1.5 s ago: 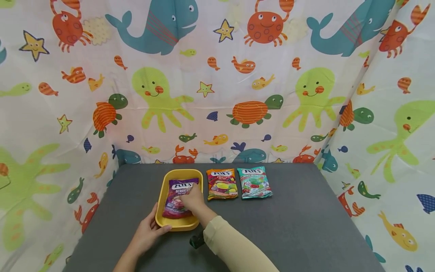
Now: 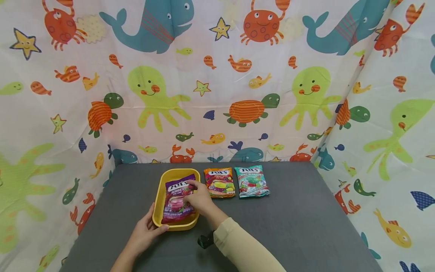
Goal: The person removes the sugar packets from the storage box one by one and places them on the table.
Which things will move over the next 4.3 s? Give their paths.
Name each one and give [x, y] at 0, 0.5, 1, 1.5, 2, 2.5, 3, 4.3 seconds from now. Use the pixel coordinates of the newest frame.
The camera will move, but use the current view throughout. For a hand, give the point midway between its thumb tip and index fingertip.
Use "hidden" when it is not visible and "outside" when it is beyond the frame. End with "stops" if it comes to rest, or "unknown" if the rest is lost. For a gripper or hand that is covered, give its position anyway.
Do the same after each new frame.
purple Fox's berries candy packet: [179, 199] [182, 198] [188, 199] [200, 201] [214, 203] [220, 211] [222, 217] [220, 221]
right hand: [187, 189] [192, 188] [198, 189] [210, 190] [223, 193] [229, 201] [231, 206] [230, 212]

